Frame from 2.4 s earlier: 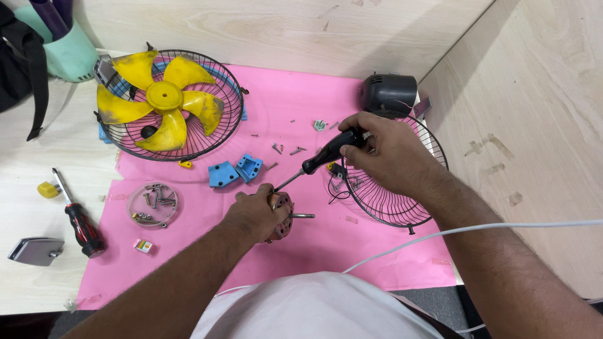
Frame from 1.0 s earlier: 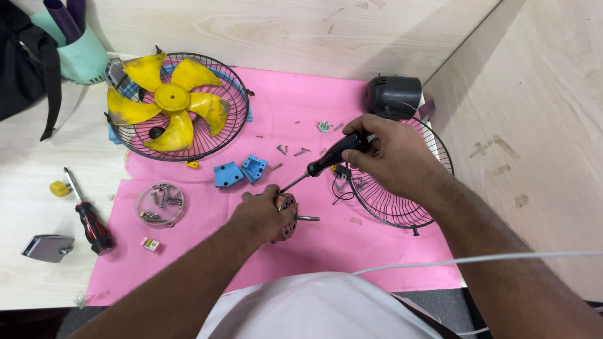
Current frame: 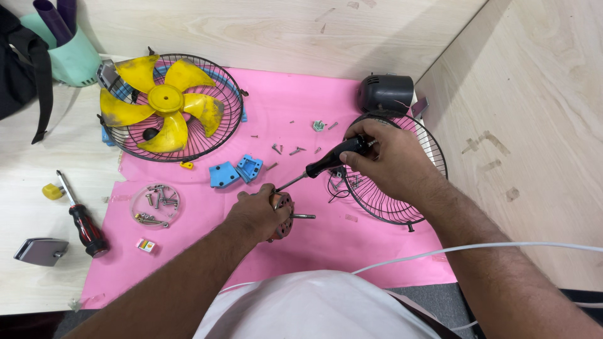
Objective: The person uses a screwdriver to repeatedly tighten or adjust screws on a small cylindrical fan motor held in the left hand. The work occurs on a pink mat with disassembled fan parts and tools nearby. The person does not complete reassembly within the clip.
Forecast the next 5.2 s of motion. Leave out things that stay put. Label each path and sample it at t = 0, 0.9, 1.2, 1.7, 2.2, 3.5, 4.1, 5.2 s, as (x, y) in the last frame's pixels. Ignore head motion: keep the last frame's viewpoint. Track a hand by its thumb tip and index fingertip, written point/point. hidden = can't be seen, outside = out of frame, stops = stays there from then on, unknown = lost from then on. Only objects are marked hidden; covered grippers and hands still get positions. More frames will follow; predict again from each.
small cylindrical metal fan motor: (280, 214) (286, 209) (286, 203) (285, 202) (284, 202) (285, 205) (285, 205) (280, 204)
black-handled screwdriver: (321, 165) (311, 184) (310, 187) (305, 182) (305, 179) (307, 182) (306, 181) (297, 191)
left hand: (291, 209)/(274, 195) (292, 203)/(288, 188) (294, 194)/(286, 188) (291, 190)/(282, 186) (290, 188)/(283, 185) (290, 192)/(283, 187) (289, 193)/(283, 189) (284, 205)/(283, 187)
right hand: (344, 158)/(351, 143) (323, 189)/(329, 167) (323, 200)/(322, 177) (357, 236)/(360, 236) (392, 265)/(334, 256) (388, 323)/(357, 300) (444, 177)/(387, 184) (300, 192)/(298, 181)

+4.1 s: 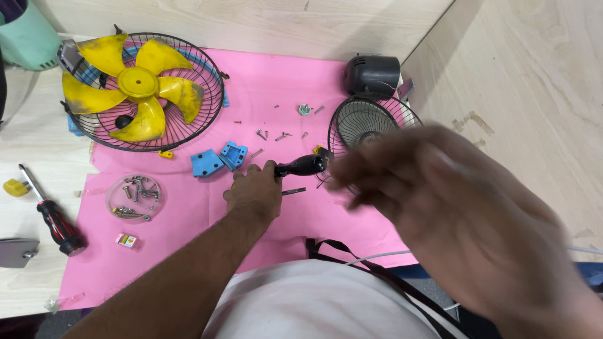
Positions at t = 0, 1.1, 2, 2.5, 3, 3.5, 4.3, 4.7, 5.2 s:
small cylindrical metal fan motor: (274, 192) (268, 191) (267, 202) (251, 196) (241, 197) (240, 187) (248, 174) (256, 180) (255, 180)
black-handled screwdriver: (295, 168) (286, 177) (316, 168) (320, 168) (323, 177) (329, 160) (315, 151) (308, 161) (307, 161)
left hand: (278, 180)/(271, 176) (273, 192)/(271, 174) (278, 223)/(252, 175) (264, 199)/(226, 176) (254, 195)/(218, 198) (254, 196)/(224, 167) (258, 184)/(228, 152) (265, 189)/(242, 150) (264, 186)/(245, 151)
right hand: (440, 158)/(382, 168) (289, 179)/(286, 167) (334, 174)/(327, 164) (340, 185)/(336, 169) (344, 192)/(339, 171) (349, 175)/(345, 158) (336, 171)/(335, 150) (326, 175)/(323, 155) (326, 174)/(324, 155)

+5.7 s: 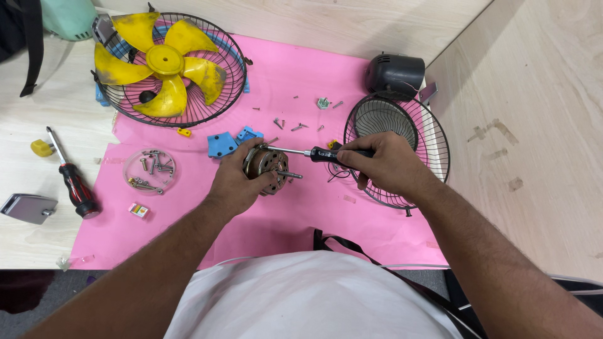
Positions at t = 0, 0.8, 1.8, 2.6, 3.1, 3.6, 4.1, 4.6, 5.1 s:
small cylindrical metal fan motor: (267, 169) (266, 178) stops
black-handled screwdriver: (320, 154) (320, 146) (319, 151) (321, 141) (318, 144) (315, 139) stops
left hand: (275, 179)/(264, 142) (273, 188)/(258, 150) (275, 191)/(261, 145) (276, 193)/(260, 150) (271, 190)/(254, 149) (274, 191)/(252, 145) (276, 188)/(246, 150) stops
right hand: (340, 158)/(341, 158) (340, 151)/(344, 137) (342, 147)/(347, 145) (350, 139)/(347, 120) (340, 139)/(349, 138) (341, 135)/(345, 119) (337, 138)/(330, 116) (335, 124)/(327, 103) (337, 128)/(328, 104)

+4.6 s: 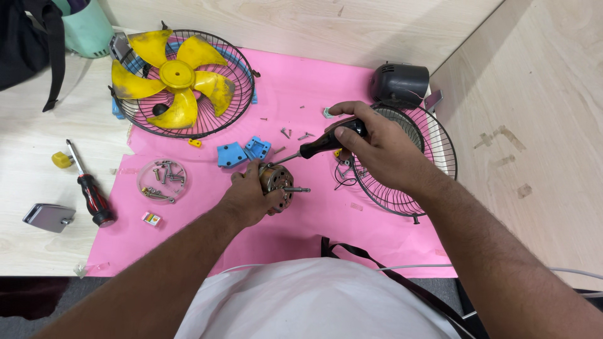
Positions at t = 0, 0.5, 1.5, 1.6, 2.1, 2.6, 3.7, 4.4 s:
right hand: (339, 133)/(331, 113) (340, 136)/(332, 114) (346, 126)/(332, 122) (345, 126)/(333, 122) (360, 127)/(341, 112) (355, 133)/(338, 129) (345, 143)/(360, 163) (341, 137)/(354, 147)

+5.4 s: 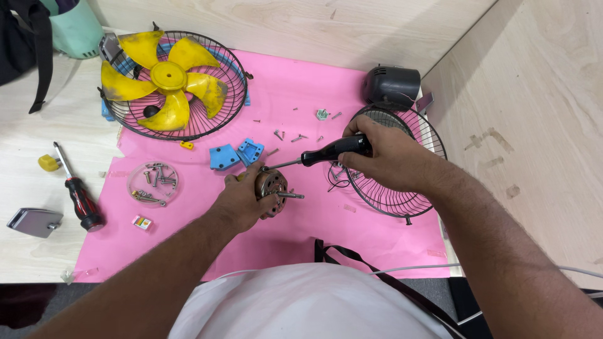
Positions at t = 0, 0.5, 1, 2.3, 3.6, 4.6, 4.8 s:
small cylindrical metal fan motor: (269, 192) (269, 193) (267, 193) (269, 193) (266, 192) (282, 144) (284, 142)
black-handled screwdriver: (318, 156) (319, 160) (316, 162) (319, 167) (337, 152) (369, 126) (372, 122)
left hand: (274, 203)/(258, 161) (274, 204)/(257, 161) (272, 204)/(244, 160) (275, 205)/(253, 160) (276, 205)/(247, 173) (291, 151)/(262, 117) (294, 149)/(266, 113)
right hand: (341, 160)/(349, 145) (341, 162)/(347, 147) (335, 161)/(353, 165) (339, 176)/(341, 161) (354, 157)/(359, 149) (401, 134)/(401, 122) (408, 130)/(407, 118)

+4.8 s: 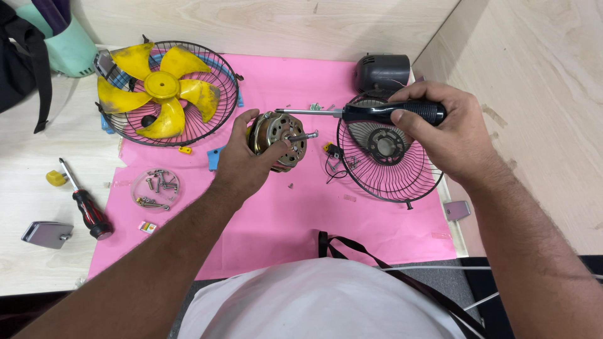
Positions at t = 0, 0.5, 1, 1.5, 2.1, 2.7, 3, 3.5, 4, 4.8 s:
small cylindrical metal fan motor: (277, 140) (276, 147) (275, 150) (273, 163) (268, 196) (268, 200) (269, 197) (268, 197) (269, 198) (272, 203)
black-handled screwdriver: (360, 113) (347, 120) (338, 124) (329, 134) (321, 166) (325, 170) (324, 172) (322, 171) (326, 171) (329, 175)
left hand: (287, 146)/(258, 113) (285, 153)/(260, 116) (284, 156)/(262, 119) (281, 171)/(259, 135) (274, 206)/(258, 172) (278, 212)/(262, 174) (279, 209)/(261, 174) (281, 202)/(263, 175) (285, 204)/(264, 172) (285, 208)/(260, 176)
right hand: (395, 118)/(394, 106) (373, 127)/(376, 111) (362, 132)/(363, 113) (353, 145)/(354, 123) (348, 171)/(350, 159) (350, 175)/(350, 164) (353, 184)/(347, 164) (348, 183)/(342, 157) (344, 177)/(347, 164) (353, 185)/(351, 168)

